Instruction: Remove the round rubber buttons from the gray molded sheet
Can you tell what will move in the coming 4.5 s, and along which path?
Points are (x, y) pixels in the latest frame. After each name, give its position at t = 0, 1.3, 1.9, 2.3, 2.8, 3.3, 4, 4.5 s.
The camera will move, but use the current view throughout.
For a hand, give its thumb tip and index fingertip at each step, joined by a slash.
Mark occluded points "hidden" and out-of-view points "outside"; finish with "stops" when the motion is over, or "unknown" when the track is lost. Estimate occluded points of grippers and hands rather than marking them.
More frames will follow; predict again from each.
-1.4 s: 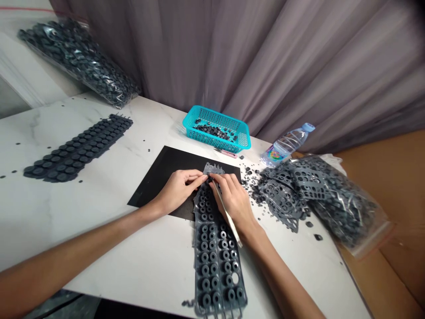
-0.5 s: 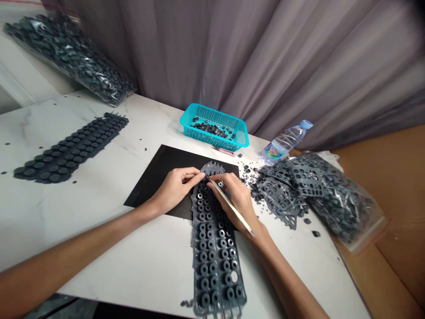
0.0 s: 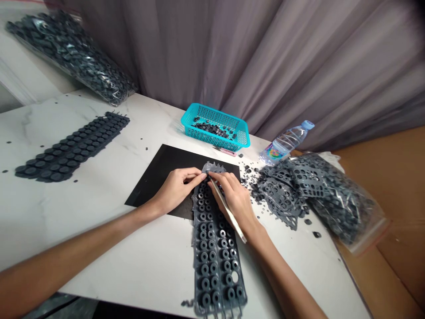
white craft knife: (229, 213) (241, 213) (237, 213) (236, 213) (234, 212) (232, 214) (253, 202) (257, 193)
left hand: (207, 176)/(204, 184) (211, 181)/(212, 174) (210, 181)/(213, 178) (211, 181)/(211, 181) (211, 181)/(211, 180) (211, 182)/(210, 181) (209, 183)/(208, 183) (209, 181)/(213, 176)
right hand: (211, 183)/(209, 173) (221, 187)/(219, 182) (216, 188)/(215, 182) (214, 189)/(213, 182) (213, 188)/(213, 183) (215, 186)/(213, 173) (244, 171)/(244, 163) (248, 175)/(243, 167)

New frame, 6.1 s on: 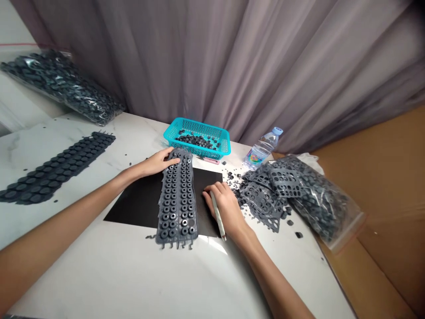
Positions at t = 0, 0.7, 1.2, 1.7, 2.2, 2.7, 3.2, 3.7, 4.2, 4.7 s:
white craft knife: (217, 214) (218, 214) (229, 204) (229, 219) (225, 221) (224, 223) stops
right hand: (205, 192)/(205, 193) (205, 191)/(200, 189) (206, 192)/(207, 196) (202, 208)/(203, 212) (198, 212)/(199, 215) (197, 214)/(199, 216) stops

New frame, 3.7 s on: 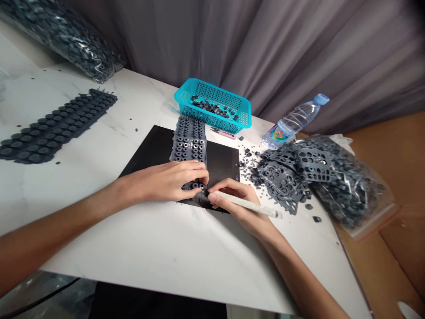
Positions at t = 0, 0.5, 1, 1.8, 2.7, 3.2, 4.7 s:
white craft knife: (244, 203) (244, 202) (244, 204) (257, 204) (244, 205) (242, 208) (247, 206)
left hand: (199, 187)/(203, 188) (199, 188)/(202, 189) (200, 188)/(202, 188) (200, 189)/(203, 191) (200, 191)/(201, 191) (204, 178)/(202, 180) (199, 189)/(199, 186)
right hand: (212, 194)/(212, 194) (213, 189)/(213, 193) (213, 192)/(214, 194) (219, 188)/(218, 187) (213, 192)/(214, 195) (213, 196)/(216, 201) (217, 190)/(216, 193)

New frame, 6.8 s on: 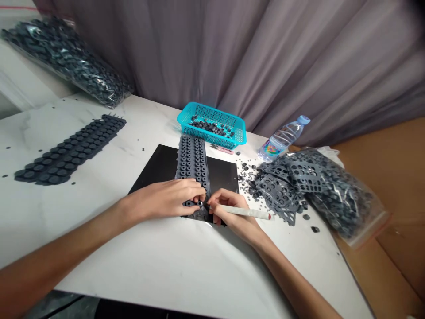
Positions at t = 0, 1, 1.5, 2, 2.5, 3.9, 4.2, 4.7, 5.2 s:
white craft knife: (240, 211) (240, 219) (253, 209) (240, 214) (239, 213) (249, 207) stops
left hand: (197, 204)/(199, 206) (202, 204)/(201, 207) (198, 205)/(199, 205) (193, 204)/(198, 207) (192, 205)/(197, 209) (206, 184)/(212, 184) (205, 185)/(211, 190) (206, 183)/(212, 189) (224, 115)/(223, 118)
right hand: (213, 208)/(211, 207) (210, 209)/(211, 213) (218, 200)/(219, 202) (210, 209)/(211, 208) (210, 207)/(212, 209) (220, 191)/(222, 197) stops

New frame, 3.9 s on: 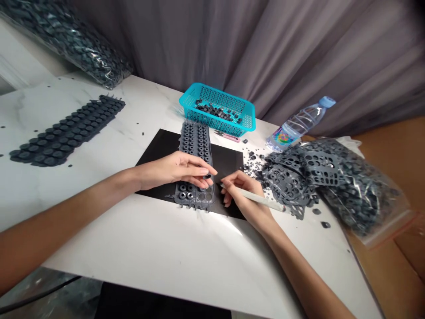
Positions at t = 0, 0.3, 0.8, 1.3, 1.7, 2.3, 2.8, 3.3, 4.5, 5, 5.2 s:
gray molded rubber button sheet: (195, 159) (195, 159) (195, 159) (195, 159) (195, 159) (197, 157) (197, 156) (204, 155) (204, 155) (204, 155) (200, 155)
white craft knife: (255, 198) (253, 197) (252, 197) (254, 200) (252, 196) (243, 201) (244, 202) (240, 210) (254, 198) stops
round rubber button: hidden hidden hidden hidden hidden hidden hidden (204, 172) (218, 129) hidden hidden
left hand: (208, 172)/(215, 172) (207, 172)/(213, 178) (208, 170)/(214, 177) (232, 93)/(231, 99) (206, 170)/(204, 171) (199, 190)/(203, 189) (200, 190)/(202, 188) (198, 166)/(199, 169) (219, 123)/(225, 128) (215, 154)/(217, 156) (208, 187)/(213, 183)
right hand: (223, 180)/(225, 186) (223, 180)/(226, 187) (224, 181)/(225, 187) (225, 181)/(225, 189) (224, 180)/(223, 187) (215, 194)/(213, 194) (214, 193)/(213, 193) (212, 195)/(215, 200) (227, 177)/(226, 183) (226, 180)/(223, 185) (224, 188)/(222, 188)

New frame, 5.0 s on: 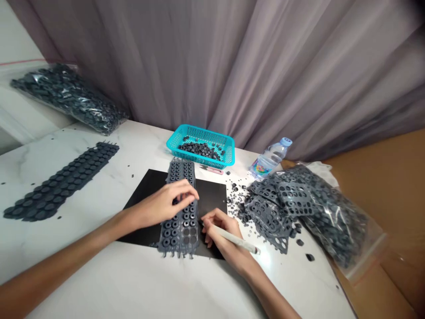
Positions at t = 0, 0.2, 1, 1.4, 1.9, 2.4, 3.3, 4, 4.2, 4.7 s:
white craft knife: (232, 238) (232, 239) (229, 241) (228, 241) (225, 246) (232, 235) (229, 244) (228, 251) (229, 246) (232, 241)
round rubber button: hidden hidden hidden hidden hidden hidden hidden (193, 229) (176, 184) (190, 206)
left hand: (194, 197)/(198, 197) (189, 230)/(195, 224) (188, 231)/(194, 227) (189, 231)/(192, 226) (188, 229)/(194, 230) (189, 231)/(194, 226) (188, 231)/(194, 228) (189, 219)/(189, 222) (179, 188)/(180, 190) (187, 206)/(193, 203)
right hand: (205, 221)/(205, 225) (204, 229)/(204, 228) (202, 233)/(201, 231) (201, 232)/(201, 232) (198, 233)/(201, 239) (202, 226)/(203, 233) (199, 231)/(199, 234) (199, 235)/(200, 241) (200, 232)/(201, 236) (203, 226)/(203, 227)

